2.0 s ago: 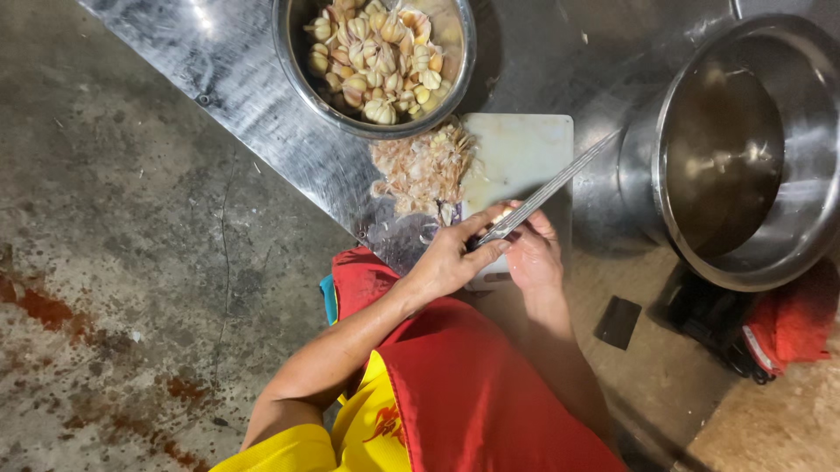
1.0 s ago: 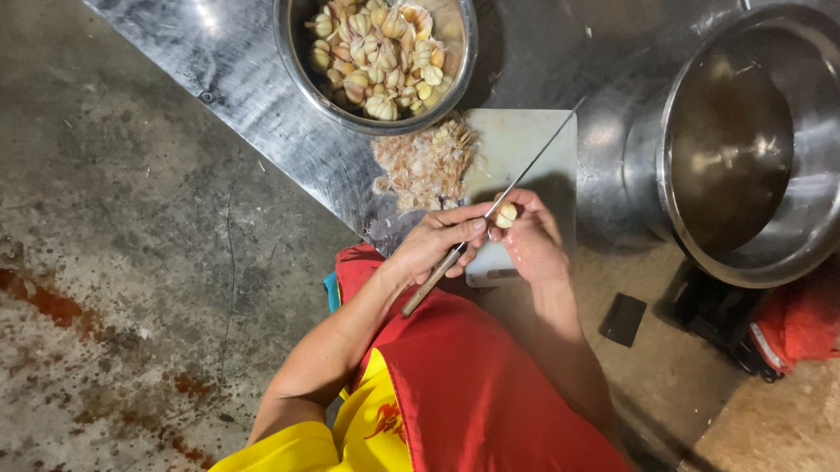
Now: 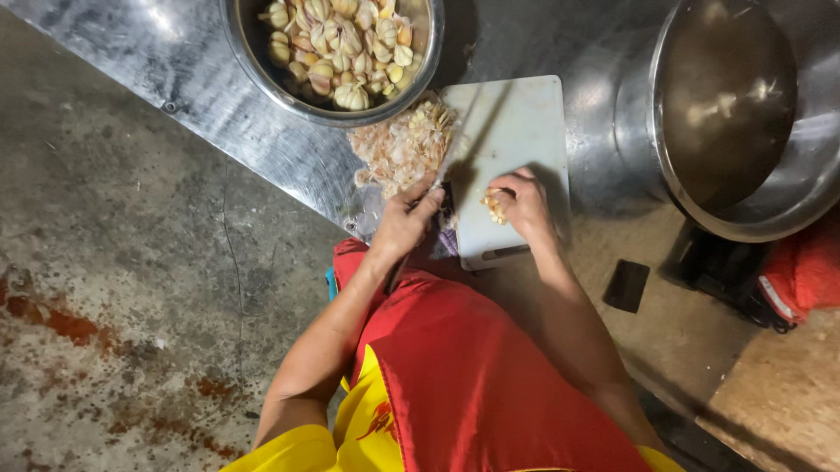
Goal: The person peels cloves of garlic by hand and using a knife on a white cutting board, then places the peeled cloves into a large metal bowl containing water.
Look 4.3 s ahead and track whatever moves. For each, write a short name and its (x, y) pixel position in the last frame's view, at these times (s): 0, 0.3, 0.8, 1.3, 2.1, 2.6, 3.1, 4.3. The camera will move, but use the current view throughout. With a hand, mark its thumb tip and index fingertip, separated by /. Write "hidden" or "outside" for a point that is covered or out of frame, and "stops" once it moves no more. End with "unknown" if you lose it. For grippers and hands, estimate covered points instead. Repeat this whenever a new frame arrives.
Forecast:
long kitchen knife: (430, 197) (443, 187) (452, 190) (520, 203) (441, 180) (520, 190) (502, 185) (411, 212)
small garlic piece: (491, 201) (485, 196) (499, 191) (510, 194) (513, 181) (497, 187) hidden hidden
left hand: (438, 197)/(433, 181) (444, 198)/(444, 174) (451, 206)/(451, 181) (494, 237)/(499, 202) (444, 188)/(451, 163) (499, 230)/(493, 181) (490, 219)/(487, 184) (417, 195)/(426, 184)
right hand: (498, 194)/(492, 184) (490, 191)/(489, 180) (499, 197)/(504, 180) (514, 207)/(524, 176) (518, 190)/(518, 171) (506, 196)/(509, 181) (497, 202)/(502, 192) (509, 109)/(528, 52)

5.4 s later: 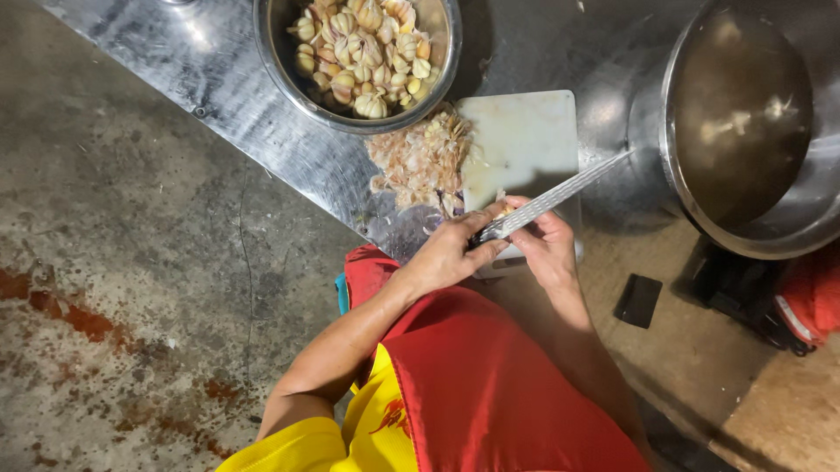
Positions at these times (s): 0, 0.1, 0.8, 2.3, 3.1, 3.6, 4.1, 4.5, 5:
long kitchen knife: (525, 215) (523, 213) (518, 207) (509, 217) (452, 194) (526, 209) (524, 201) (500, 212) (490, 213)
left hand: (500, 248)/(497, 205) (497, 244)/(498, 207) (496, 245)/(495, 204) (499, 243)/(497, 197) (456, 191)/(460, 173) (501, 244)/(495, 197) (502, 239)/(501, 199) (495, 225)/(504, 200) (485, 217)/(498, 203)
right hand: (510, 227)/(511, 201) (508, 228)/(509, 201) (506, 223)/(508, 197) (516, 219)/(523, 194) (527, 223)/(530, 187) (520, 220)/(521, 186) (508, 221)/(517, 192) (507, 221)/(521, 193) (504, 211)/(503, 191)

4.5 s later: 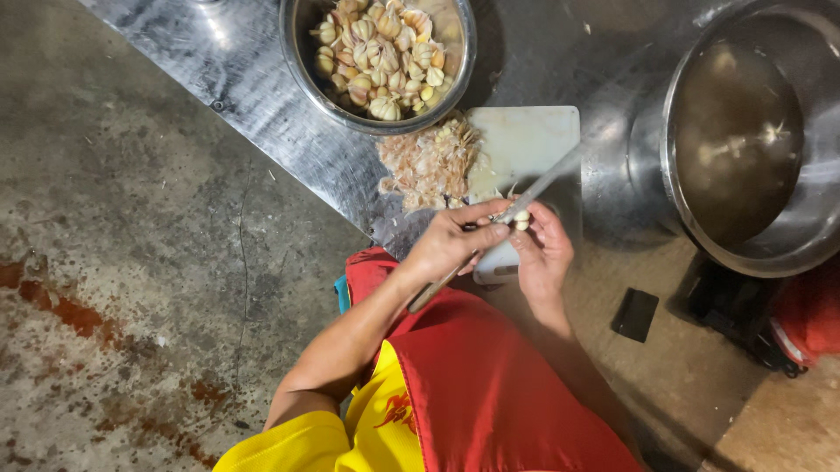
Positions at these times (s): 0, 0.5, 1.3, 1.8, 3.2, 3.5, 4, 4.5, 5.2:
long kitchen knife: (507, 219) (496, 220) (431, 213) (435, 233) (535, 211) (516, 208) (527, 216) (530, 204) (497, 204)
garlic clove cluster: (520, 219) (517, 211) (506, 214) (470, 106) hidden hidden hidden hidden hidden
left hand: (501, 232)/(510, 208) (492, 223)/(505, 210) (442, 185)/(453, 182) (448, 212)/(457, 201) (514, 246)/(514, 199) (510, 233)/(512, 198) (515, 246)/(516, 197) (512, 238)/(508, 197) (481, 213)/(502, 200)
right hand: (513, 229)/(527, 202) (509, 219)/(509, 199) (517, 203)/(503, 191) (469, 86)/(465, 60) (513, 224)/(528, 198) (510, 227)/(523, 207) (516, 226)/(529, 201) (512, 220)/(527, 202) (515, 215)/(519, 197)

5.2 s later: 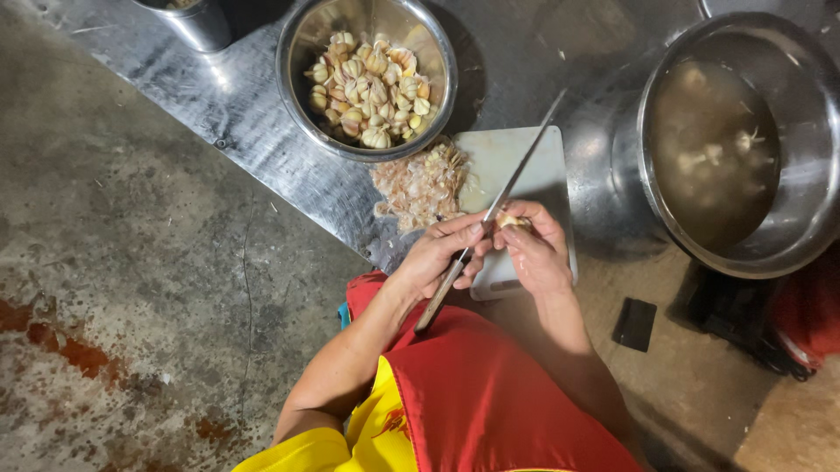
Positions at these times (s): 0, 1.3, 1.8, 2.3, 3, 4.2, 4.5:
long kitchen knife: (488, 219) (485, 233) (449, 238) (431, 237) (438, 256) (422, 232) (430, 241)
garlic clove cluster: (512, 222) (511, 228) (499, 222) (479, 221) hidden hidden hidden
left hand: (473, 228)/(493, 215) (483, 242)/(496, 216) (458, 232)/(463, 209) (437, 218)/(440, 200) (443, 254)/(449, 265) (408, 264)/(407, 244) (419, 275)/(418, 261)
right hand: (507, 229)/(509, 212) (521, 223)/(512, 208) (513, 210)/(507, 197) (488, 209)/(476, 195) (575, 113)/(596, 86) (623, 183)/(636, 155) (623, 173)/(619, 164)

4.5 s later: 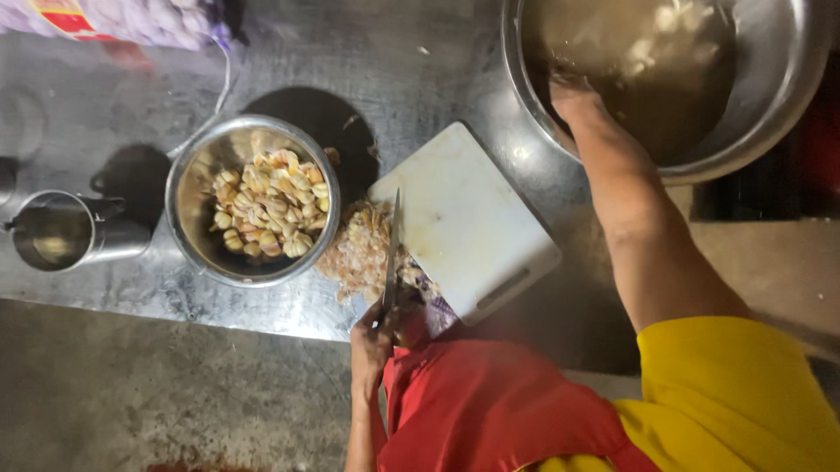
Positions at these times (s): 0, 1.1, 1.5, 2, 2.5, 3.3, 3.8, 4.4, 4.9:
long kitchen knife: (390, 275) (382, 276) (405, 267) (406, 258) (407, 256) (413, 242) (421, 225) (420, 219) (419, 217)
yellowish garlic bulb: hidden (439, 230) (448, 234) (439, 227) (433, 219) (419, 217) (413, 218) (425, 209) (424, 211)
left hand: (394, 313)/(390, 298) (386, 309)/(386, 297) (405, 298)/(403, 283) (404, 293)/(399, 270) (404, 298)/(398, 280) (405, 294)/(399, 281) (413, 269)/(403, 258) (418, 256)/(408, 243) (417, 246)/(408, 235)
right hand: (553, 86)/(546, 76) (456, 227)/(443, 211) (448, 230)/(448, 212) (443, 236)/(443, 212) (441, 225)/(443, 209) (426, 224)/(427, 208) (421, 225)/(420, 210) (433, 218)/(431, 203) (429, 218)/(428, 202)

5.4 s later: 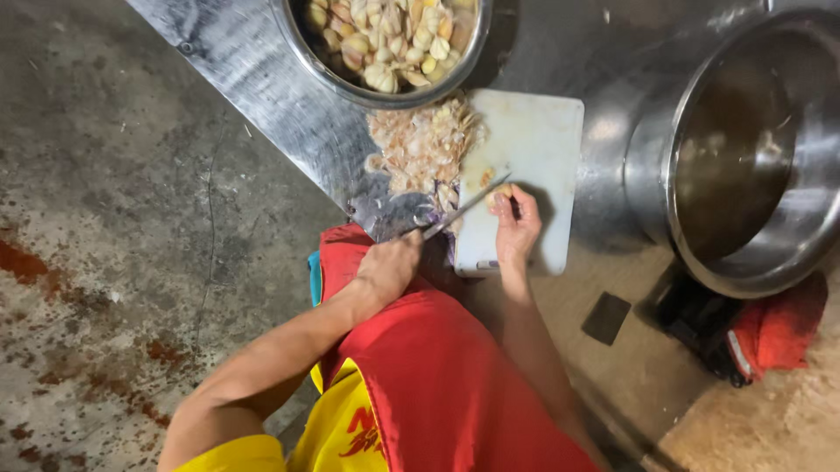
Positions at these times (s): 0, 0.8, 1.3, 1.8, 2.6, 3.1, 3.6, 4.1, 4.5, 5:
long kitchen knife: (444, 224) (447, 218) (436, 210) (554, 263) (474, 207) (544, 256) (480, 213) (480, 210) (549, 257) (528, 250)
yellowish garlic bulb: (499, 198) (488, 205) (531, 226) (522, 239) (523, 253) (517, 235) (521, 250) (532, 243) stops
left hand: (411, 244)/(413, 236) (420, 252)/(412, 242) (413, 244)/(412, 226) (513, 298)/(519, 232) (475, 220)/(486, 200) (508, 294)/(517, 234) (472, 222)/(489, 206) (478, 234)/(486, 212) (509, 294)/(521, 231) (506, 278)/(513, 236)
right hand: (501, 197)/(510, 187) (483, 211)/(495, 198) (528, 233)/(542, 215) (529, 254)/(531, 226) (528, 268)/(540, 240) (517, 256)/(532, 227) (521, 264)/(532, 234) (523, 252)/(539, 223) (528, 256)/(541, 225) (515, 251)/(525, 221)

